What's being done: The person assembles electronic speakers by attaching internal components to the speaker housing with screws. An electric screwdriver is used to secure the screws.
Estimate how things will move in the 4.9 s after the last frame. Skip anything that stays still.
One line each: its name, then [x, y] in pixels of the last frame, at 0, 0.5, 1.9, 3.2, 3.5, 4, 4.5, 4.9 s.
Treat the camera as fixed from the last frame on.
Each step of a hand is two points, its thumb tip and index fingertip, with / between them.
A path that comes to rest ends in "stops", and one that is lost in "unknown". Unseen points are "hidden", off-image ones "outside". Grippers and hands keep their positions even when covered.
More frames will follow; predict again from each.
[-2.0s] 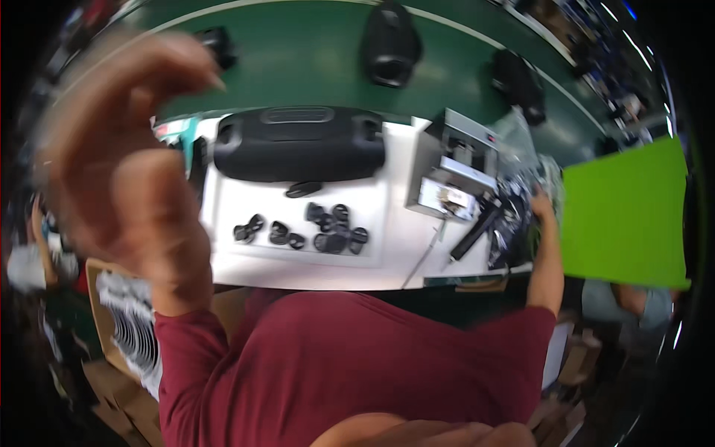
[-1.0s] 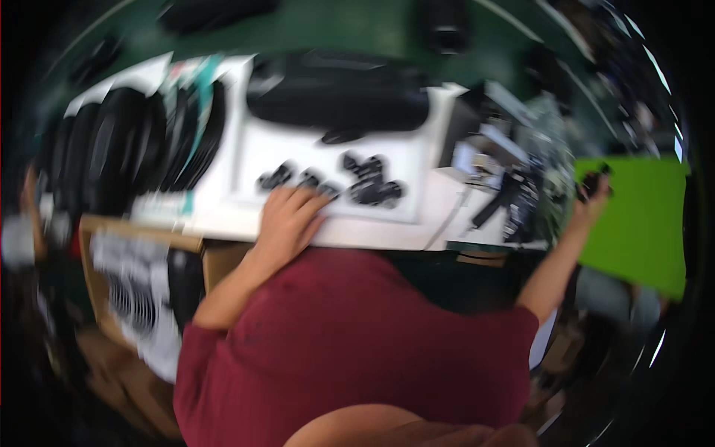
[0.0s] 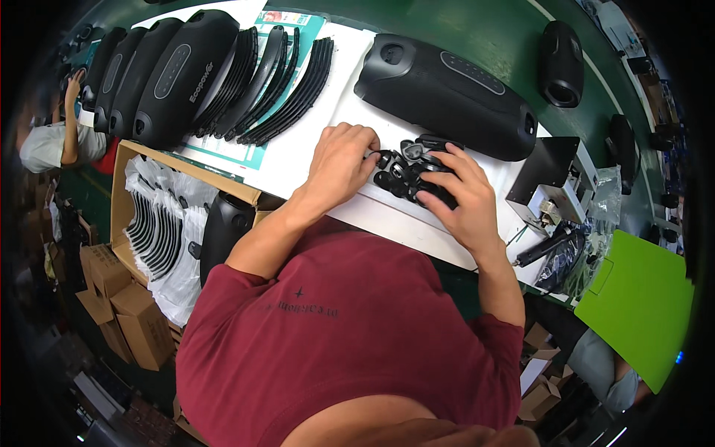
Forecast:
black speaker: [447, 96] [447, 96] [446, 96] [464, 108] [450, 100] [466, 103] stops
black electric screwdriver: [544, 247] [544, 247] [544, 247] [544, 247] [552, 263] [562, 283] [594, 243] [618, 238]
curved black handle strip: hidden hidden hidden [479, 83] [470, 83] [490, 91] stops
small black plastic cap: [372, 155] [371, 104] [388, 53] hidden hidden hidden hidden hidden
left hand: [373, 159]/[374, 147] [367, 102]/[378, 89] [406, 55]/[416, 35] [464, 75]/[466, 59] [476, 89]/[482, 66] [460, 71]/[471, 60] [460, 68]/[467, 58] [467, 85]/[475, 66]
right hand: [426, 192]/[433, 180] [459, 168]/[472, 162] [510, 149]/[529, 130] [494, 141]/[535, 117] [552, 207]/[573, 203] [574, 296]/[580, 270] [604, 271]/[604, 218] [631, 295]/[650, 208]

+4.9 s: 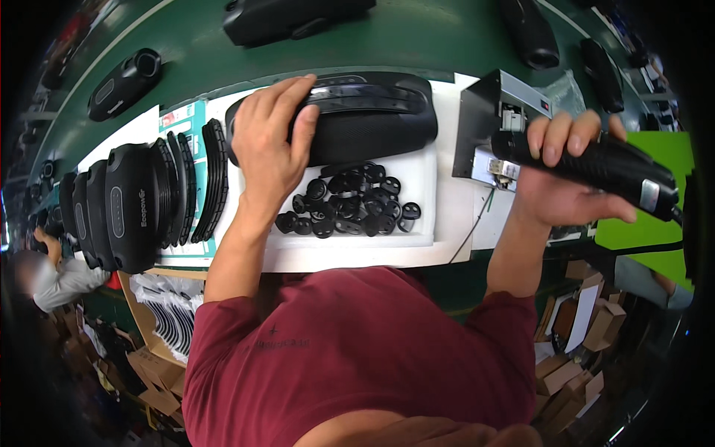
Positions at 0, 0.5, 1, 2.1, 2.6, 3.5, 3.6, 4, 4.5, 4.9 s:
black speaker: [333, 118] [314, 116] [338, 117] [313, 115] [333, 121] [318, 129] [304, 129] [289, 133] [286, 125] [303, 128]
black electric screwdriver: [587, 168] [491, 46] [587, 154] [505, 72] [590, 181] [558, 182] [555, 183] [114, 179] [100, 162] [462, 104]
curved black handle strip: [341, 98] [330, 99] [343, 97] [329, 103] [341, 101] [326, 98] [313, 100] [290, 108] [303, 102] [313, 98]
left hand: [312, 106]/[309, 82] [317, 110]/[308, 82] [310, 109]/[306, 84] [316, 112]/[308, 85] [314, 121]/[303, 83] [319, 158]/[293, 104] [321, 161]/[292, 106] [335, 167]/[308, 113] [330, 167]/[309, 123] [335, 167]/[313, 110]
right hand: [629, 238]/[612, 111] [592, 113]/[497, 2] [627, 236]/[603, 100] [619, 166]/[515, 19] [628, 254]/[594, 131] [609, 216]/[560, 153] [622, 228]/[570, 149] [574, 139]/[164, 13] [221, 23]/[146, 97] [661, 232]/[558, 17]

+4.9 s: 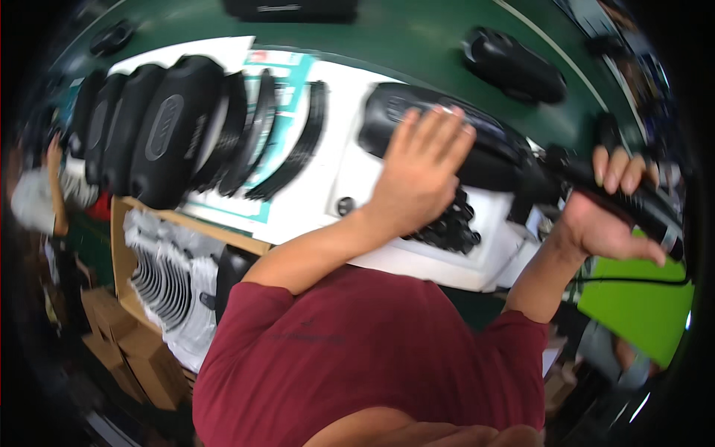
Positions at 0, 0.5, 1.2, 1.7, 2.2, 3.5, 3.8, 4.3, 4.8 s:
black speaker: [445, 137] [449, 139] [421, 129] [424, 129] [449, 127] [499, 48] stops
black speaker: [516, 65] [516, 65] [516, 65] [516, 65] [516, 65] [570, 78] [483, 99] [446, 135] [446, 135]
black electric screwdriver: [614, 199] [591, 247] [456, 84] [422, 57] [574, 260] [544, 252] stops
curved black handle strip: [464, 118] [471, 124] hidden hidden [465, 100] hidden hidden hidden hidden
small black plastic cap: [345, 206] [345, 206] [345, 206] [345, 206] [345, 206] hidden hidden [341, 205] [348, 174]
left hand: [448, 181]/[467, 129] [439, 167]/[460, 120] [452, 178]/[459, 133] [451, 178]/[462, 138] [439, 99]/[431, 74] [556, 67]/[534, 51] [420, 84]/[406, 70] [339, 199]/[342, 179] [348, 167]/[350, 160]
right hand: [652, 279]/[642, 167] [609, 279]/[589, 228] [620, 183]/[462, 16] [578, 92]/[396, 52] [601, 260]/[589, 240] [614, 108]/[609, 107] [565, 142]/[567, 127] [490, 195]/[491, 179] [468, 200]/[469, 190]

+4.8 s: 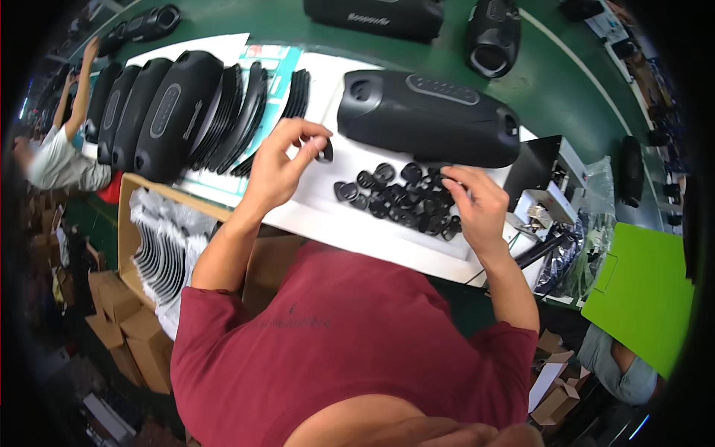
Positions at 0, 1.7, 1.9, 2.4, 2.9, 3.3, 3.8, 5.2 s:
black speaker: [428, 117] [443, 128] [439, 127] [438, 120] [427, 119] stops
black electric screwdriver: [544, 247] [544, 247] [544, 247] [544, 247] [537, 254] [598, 255] [616, 229] [587, 234]
curved black handle strip: hidden [426, 91] [437, 94] [452, 98] [453, 99] [463, 102] stops
left hand: [323, 142]/[326, 137] [462, 101]/[475, 86] [481, 103]/[487, 95] [459, 113]/[461, 82] [440, 102]/[448, 80] [441, 101]/[449, 80] [446, 111]/[451, 85] [441, 104]/[448, 81]
right hand: [449, 180]/[449, 169] [477, 146]/[509, 112] [475, 147]/[505, 115] [491, 161]/[520, 134] [542, 245]/[549, 240] [606, 291]/[608, 229] [637, 302]/[649, 200] [603, 269]/[584, 209]

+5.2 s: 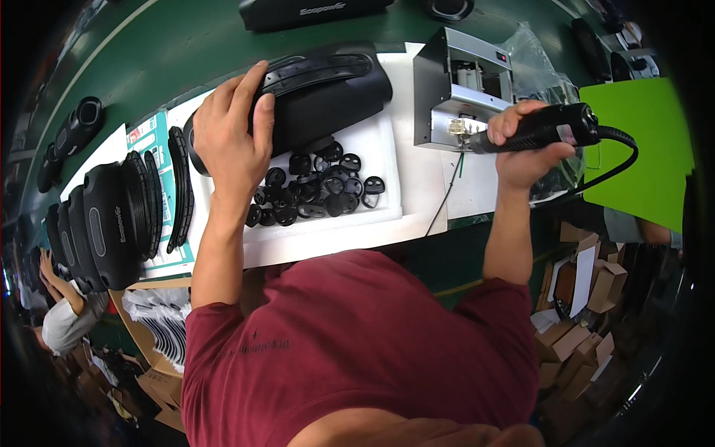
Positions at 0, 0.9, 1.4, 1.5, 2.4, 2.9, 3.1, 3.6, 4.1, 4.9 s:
black speaker: [290, 106] [265, 108] [279, 113] [279, 113] [221, 143] [218, 144] [219, 141] [230, 138] [262, 122] [219, 145]
black electric screwdriver: [534, 130] outside [559, 141] [532, 131] [60, 232] [57, 234] [60, 223] [67, 186] [540, 141] [46, 296]
left hand: [270, 94]/[264, 66] [286, 101]/[274, 71] [287, 117]/[264, 73] [295, 127]/[269, 78] [312, 132]/[298, 91] [308, 130]/[291, 94] [305, 130]/[290, 98] [313, 140]/[295, 104] [297, 135]/[273, 80] [316, 140]/[289, 93]
right hand: [577, 164]/[519, 100] [574, 67]/outside [602, 192]/[549, 99] [582, 162]/[524, 94] [182, 79]/[104, 95] [188, 22]/[92, 90] [167, 43]/[106, 93] [94, 114]/[120, 85] [593, 172]/[544, 100] [200, 121]/[77, 106]

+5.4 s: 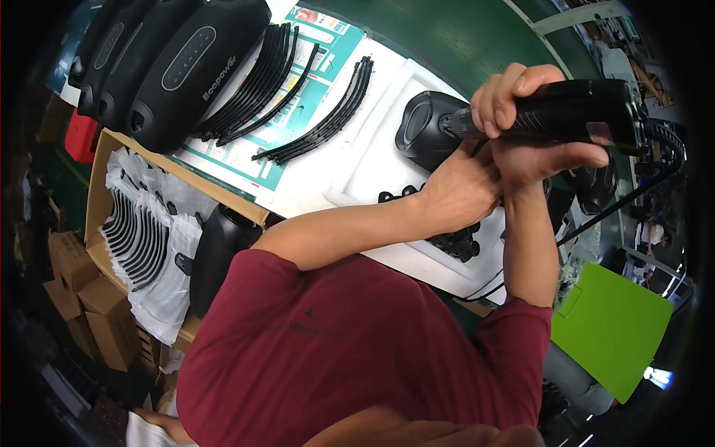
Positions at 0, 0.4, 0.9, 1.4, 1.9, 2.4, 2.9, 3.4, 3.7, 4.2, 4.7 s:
black speaker: [467, 148] [502, 165] [524, 46] [535, 91] stops
black speaker: [572, 155] [572, 155] [572, 155] [572, 155] [587, 139] [471, 148] [475, 151] [475, 151] [472, 153] [469, 147] [480, 154]
black electric screwdriver: [547, 115] [621, 287] [528, 282] [540, 281] stops
curved black handle strip: hidden hidden hidden hidden hidden hidden hidden hidden hidden [319, 134] [423, 90]
small black plastic cap: hidden hidden hidden hidden hidden [389, 208] [385, 198] [439, 112] [440, 112] stops
small black plastic cap: hidden hidden hidden hidden hidden hidden [476, 205] [537, 184] hidden hidden hidden
left hand: [500, 193]/[519, 165] [498, 157]/[510, 126] [500, 13]/outside [564, 135]/[557, 124] [578, 109]/[574, 87] [412, 140]/[407, 112] [386, 206]/[389, 191] [435, 108]/[436, 98] [452, 118]/[460, 88] [418, 101]/[413, 77] [397, 94]/[432, 68]
right hand: [612, 196]/[517, 84] [632, 320]/[639, 258] [533, 275]/[538, 280] [602, 202]/[597, 204] [619, 195]/[612, 184] [516, 205]/[530, 187] [476, 210]/[482, 202] [543, 183]/[542, 175] [543, 179]/[543, 171] [508, 200]/[544, 171] [509, 200]/[559, 183]

